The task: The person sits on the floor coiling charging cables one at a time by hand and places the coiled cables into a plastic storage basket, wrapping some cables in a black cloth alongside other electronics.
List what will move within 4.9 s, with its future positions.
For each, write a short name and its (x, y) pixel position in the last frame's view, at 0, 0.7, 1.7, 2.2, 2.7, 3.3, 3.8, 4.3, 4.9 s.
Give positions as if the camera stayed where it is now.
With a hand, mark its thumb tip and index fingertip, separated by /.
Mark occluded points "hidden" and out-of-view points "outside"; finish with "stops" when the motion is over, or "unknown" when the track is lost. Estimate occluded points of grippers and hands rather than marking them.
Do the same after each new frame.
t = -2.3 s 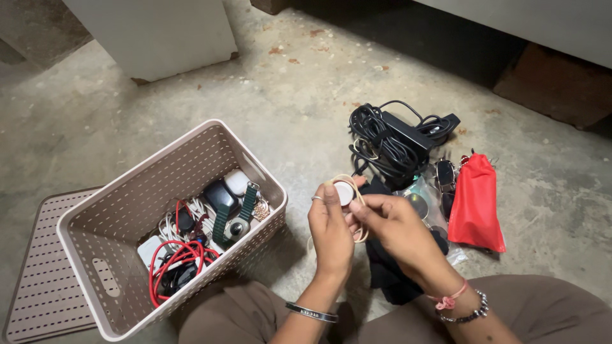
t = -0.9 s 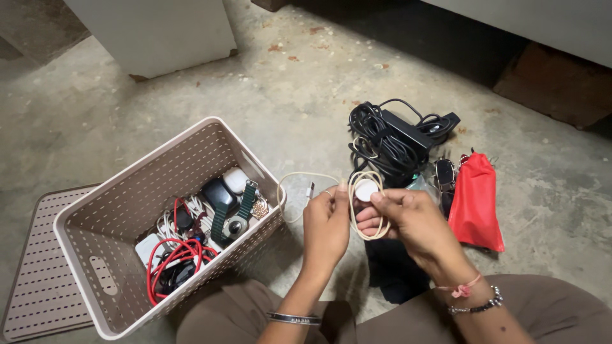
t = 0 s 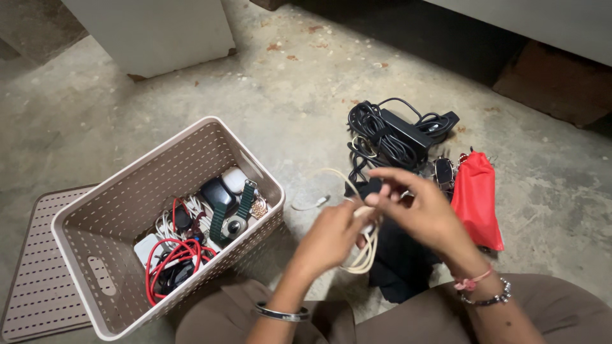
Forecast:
white watch charging cable: (361, 239) (353, 217) (337, 206) (329, 202) (331, 204) (334, 201) (343, 204) (371, 178) (370, 175)
left hand: (371, 215)/(370, 218) (340, 186)/(349, 200) (324, 178)/(332, 185) (317, 179)/(325, 185) (316, 176)/(332, 174) (321, 179)/(335, 180) (331, 181)/(347, 182) (323, 185)/(341, 207) (322, 183)/(342, 182)
right hand: (370, 200)/(369, 185) (411, 190)/(416, 187) (374, 190)/(356, 203) (370, 196)/(352, 201) (386, 183)/(375, 192) (356, 208)/(355, 227) (354, 209)/(349, 224) (387, 182)/(376, 195) (383, 182)/(372, 193)

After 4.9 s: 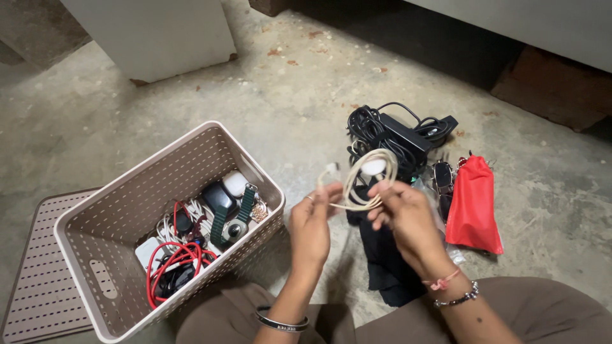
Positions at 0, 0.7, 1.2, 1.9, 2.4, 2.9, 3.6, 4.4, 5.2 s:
white watch charging cable: (369, 179) (336, 223) (343, 227) (336, 219) (345, 218) (344, 232) (308, 219) (171, 268) (180, 277)
left hand: (322, 187)/(342, 185) (329, 198)/(342, 190) (335, 207)/(348, 200) (333, 201)/(344, 190) (337, 209)/(342, 192) (342, 211)/(344, 212) (297, 201)/(300, 203) (158, 259)/(154, 257) (173, 267)/(168, 250)
right hand: (382, 185)/(371, 196) (350, 220)/(350, 237) (356, 206)/(352, 195) (352, 222)/(345, 206) (352, 217)/(350, 215) (351, 222)/(348, 212) (317, 206)/(310, 207) (176, 250)/(185, 250) (180, 248)/(184, 233)

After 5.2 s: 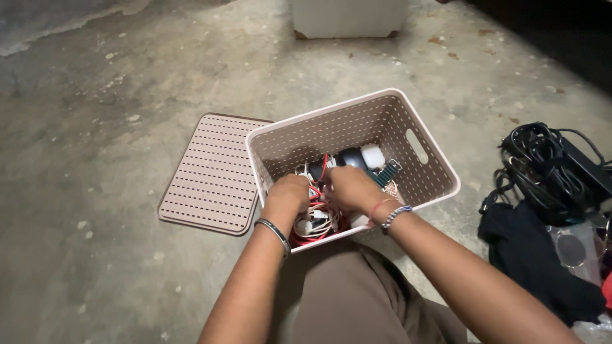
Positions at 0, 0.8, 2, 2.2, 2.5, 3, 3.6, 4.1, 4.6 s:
black cloth: (534, 263) (534, 263) (563, 294) (561, 291) (556, 288) (563, 292) (601, 298) (577, 286) (549, 270)
short black USB cable: (493, 195) (493, 195) (493, 195) (510, 191) (504, 188) (505, 207) (504, 214) (535, 238) (521, 212)
left hand: (302, 211)/(300, 195) (549, 219)/(535, 199) (510, 195)/(501, 196) (520, 198)/(500, 185) (508, 197)/(494, 186) (509, 209)/(501, 202) (514, 207)/(524, 197) (534, 231)/(545, 246) (511, 214)/(535, 213)
right hand: (323, 198)/(327, 185) (606, 219)/(596, 216) (572, 246)/(579, 230) (568, 241)/(573, 230) (563, 244)/(572, 232) (579, 239)/(574, 239) outside (581, 251)/(586, 216) (540, 264)/(550, 226)

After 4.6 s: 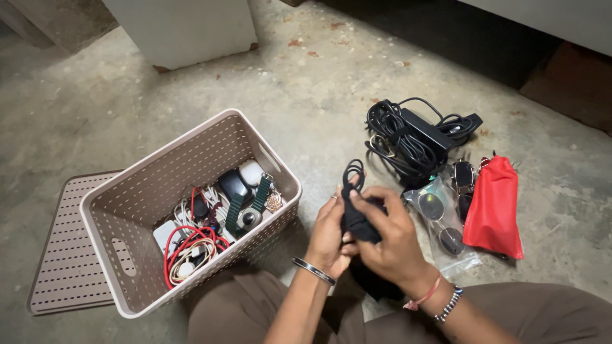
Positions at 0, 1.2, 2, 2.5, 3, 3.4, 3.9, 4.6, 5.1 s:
black cloth: (365, 234) (372, 247) (367, 268) (387, 255) (385, 253) (371, 264) (383, 251) (367, 250) (355, 265)
short black USB cable: (352, 187) (352, 186) (354, 192) (375, 197) (376, 197) (363, 186) (376, 197) (333, 197) (319, 187)
left hand: (339, 193)/(357, 186) (340, 188)/(360, 185) (344, 196)/(362, 192) (370, 203)/(377, 217) (376, 205)/(389, 217) (355, 204)/(365, 210) (365, 202)/(378, 200) (326, 188)/(331, 175) (318, 186)/(322, 169)
right hand: (363, 230)/(355, 197) (376, 210)/(375, 182) (361, 222)/(354, 202) (384, 195)/(383, 177) (389, 187)/(388, 170) (367, 207)/(358, 189) (388, 189)/(391, 173) (369, 201)/(373, 183) (347, 232)/(333, 209)

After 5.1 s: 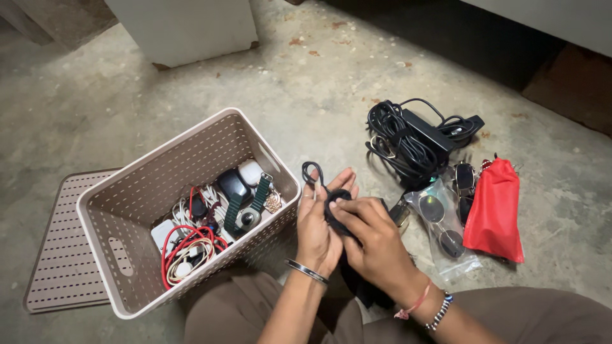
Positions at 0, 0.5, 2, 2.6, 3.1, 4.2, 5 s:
black cloth: (355, 268) (363, 270) (357, 272) (363, 264) (385, 246) (383, 255) (394, 239)
short black USB cable: (319, 187) (332, 186) (318, 181) (318, 178) (350, 188) (372, 196) (368, 190)
left hand: (318, 187)/(322, 169) (334, 191)/(351, 182) (310, 178)/(325, 170) (312, 178)/(325, 171) (344, 189)/(328, 159) (370, 204)/(372, 184) (358, 187)/(366, 169)
right hand: (347, 233)/(333, 210) (362, 216)/(351, 196) (354, 228)/(350, 204) (344, 212)/(350, 204) (388, 185)/(389, 177) (385, 188)/(379, 176) (438, 158)/(405, 155)

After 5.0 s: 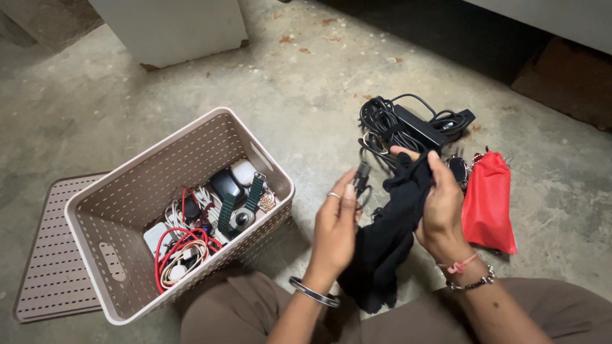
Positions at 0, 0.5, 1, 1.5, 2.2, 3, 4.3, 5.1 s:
black cloth: (388, 237) (373, 257) (367, 259) (366, 265) (357, 267) (356, 269) (357, 257) (352, 276)
short black USB cable: (361, 189) (363, 213) (348, 209) (358, 196) (325, 201) (320, 197) (316, 197) (315, 195)
left hand: (350, 186)/(359, 168) (353, 194)/(372, 180) (338, 188)/(357, 182) (338, 189)/(366, 198) (308, 178)/(335, 174) (301, 186)/(329, 179) (298, 177)/(322, 180) (292, 178)/(320, 178)
right hand: (430, 156)/(397, 153) (371, 197)/(373, 188) (362, 200)/(362, 194) (361, 203)/(362, 194) (347, 224)/(341, 211) (341, 224)/(344, 215) (354, 212)/(351, 200) (337, 232)/(334, 225)

